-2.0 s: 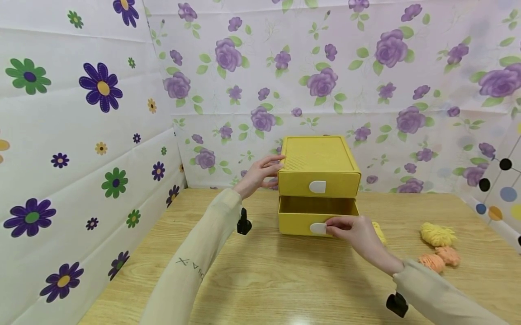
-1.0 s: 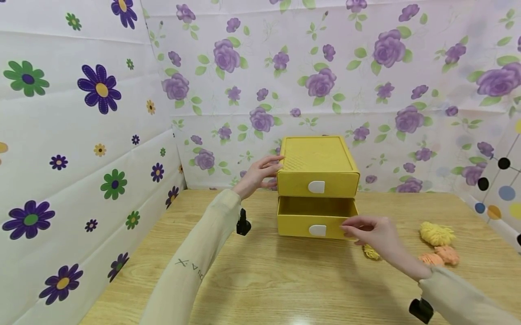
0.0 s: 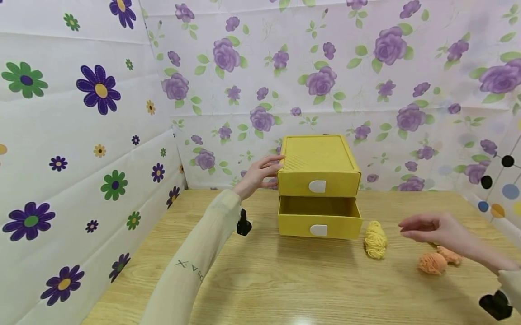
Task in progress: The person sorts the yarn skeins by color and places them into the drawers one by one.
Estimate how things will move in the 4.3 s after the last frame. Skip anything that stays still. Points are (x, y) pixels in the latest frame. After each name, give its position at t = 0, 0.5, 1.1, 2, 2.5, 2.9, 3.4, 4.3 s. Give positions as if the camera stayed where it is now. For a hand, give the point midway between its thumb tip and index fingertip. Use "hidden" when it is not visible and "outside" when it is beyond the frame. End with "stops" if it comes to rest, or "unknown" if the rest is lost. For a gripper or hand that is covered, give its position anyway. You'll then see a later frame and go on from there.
round orange yarn skein: (432, 264) (432, 264) (431, 262) (430, 257) (417, 242) (402, 231) (390, 218) (356, 203)
right hand: (397, 228) (411, 247) (417, 257) (415, 254) (404, 237) (392, 225) (383, 212) (352, 199)

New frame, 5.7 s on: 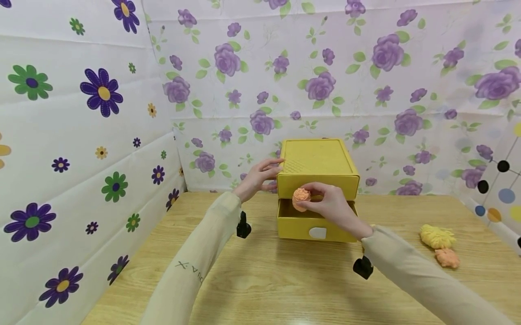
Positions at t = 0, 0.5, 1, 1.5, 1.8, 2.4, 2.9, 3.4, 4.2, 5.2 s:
round orange yarn skein: (301, 200) (294, 209) (298, 216) stops
right hand: (295, 196) (292, 197) (297, 197) (324, 192) (343, 190) (373, 192) (398, 198) (422, 206) (438, 237) (435, 251)

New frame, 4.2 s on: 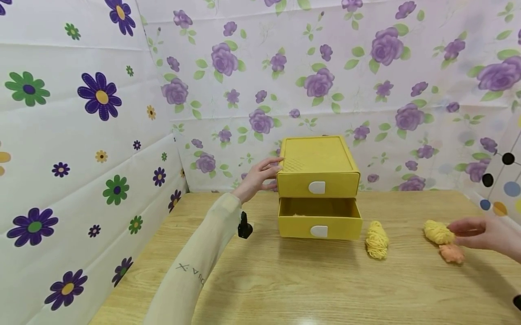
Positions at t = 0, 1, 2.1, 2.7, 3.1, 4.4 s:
small orange yarn skein: (452, 254) (451, 253) (443, 251) (429, 243) (413, 233) (373, 209)
right hand: (441, 233) (439, 247) (432, 247) (418, 237) (404, 227) (366, 204)

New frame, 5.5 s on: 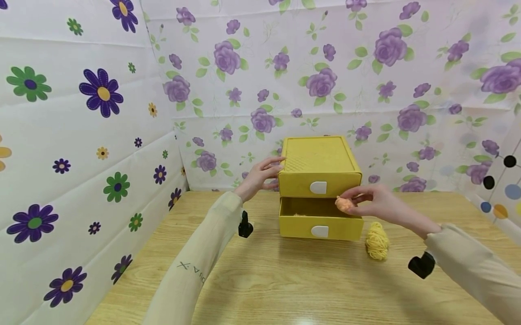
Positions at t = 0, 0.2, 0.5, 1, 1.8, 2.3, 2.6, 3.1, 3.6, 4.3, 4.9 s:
yellow drawer with white handle: (321, 224) (321, 224) (321, 224) (321, 224) (321, 224) (321, 224) (321, 224) (320, 224) (320, 222) (319, 214) (318, 208)
small orange yarn skein: (345, 206) (344, 206) (343, 206) (310, 207) (310, 207) (310, 207) (310, 207) (310, 207) (310, 207) (310, 207) hidden
right hand: (339, 204) (338, 204) (337, 204) (338, 202) (332, 208) (325, 221) (324, 225) (322, 228) (322, 226) (320, 215) (318, 209)

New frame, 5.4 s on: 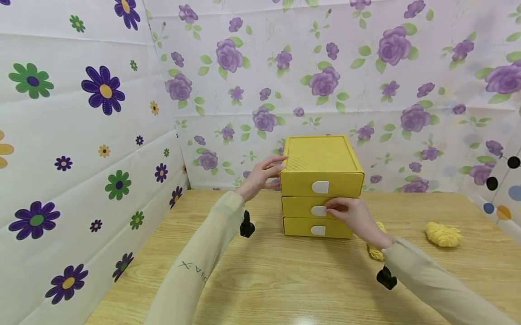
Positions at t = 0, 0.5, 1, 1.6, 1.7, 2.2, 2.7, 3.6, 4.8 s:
yellow drawer with white handle: (319, 227) (319, 227) (319, 227) (319, 228) (319, 229) (320, 233) (320, 239) (320, 244) (321, 250)
right hand: (321, 208) (325, 217) (322, 225) (321, 227) (321, 228) (321, 235) (323, 242) (323, 248) (327, 254)

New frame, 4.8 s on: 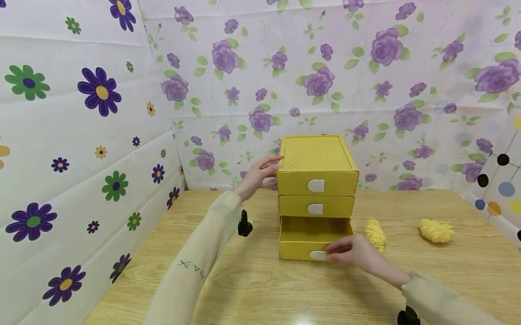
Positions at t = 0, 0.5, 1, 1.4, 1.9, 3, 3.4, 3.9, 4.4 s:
long yellow yarn skein: (375, 236) (375, 236) (375, 236) (375, 236) (375, 236) (374, 240) (378, 235) (379, 228) (360, 228)
right hand: (323, 251) (344, 247) (369, 230) (370, 223) (368, 222) (375, 230) (380, 227) (383, 224) (368, 224)

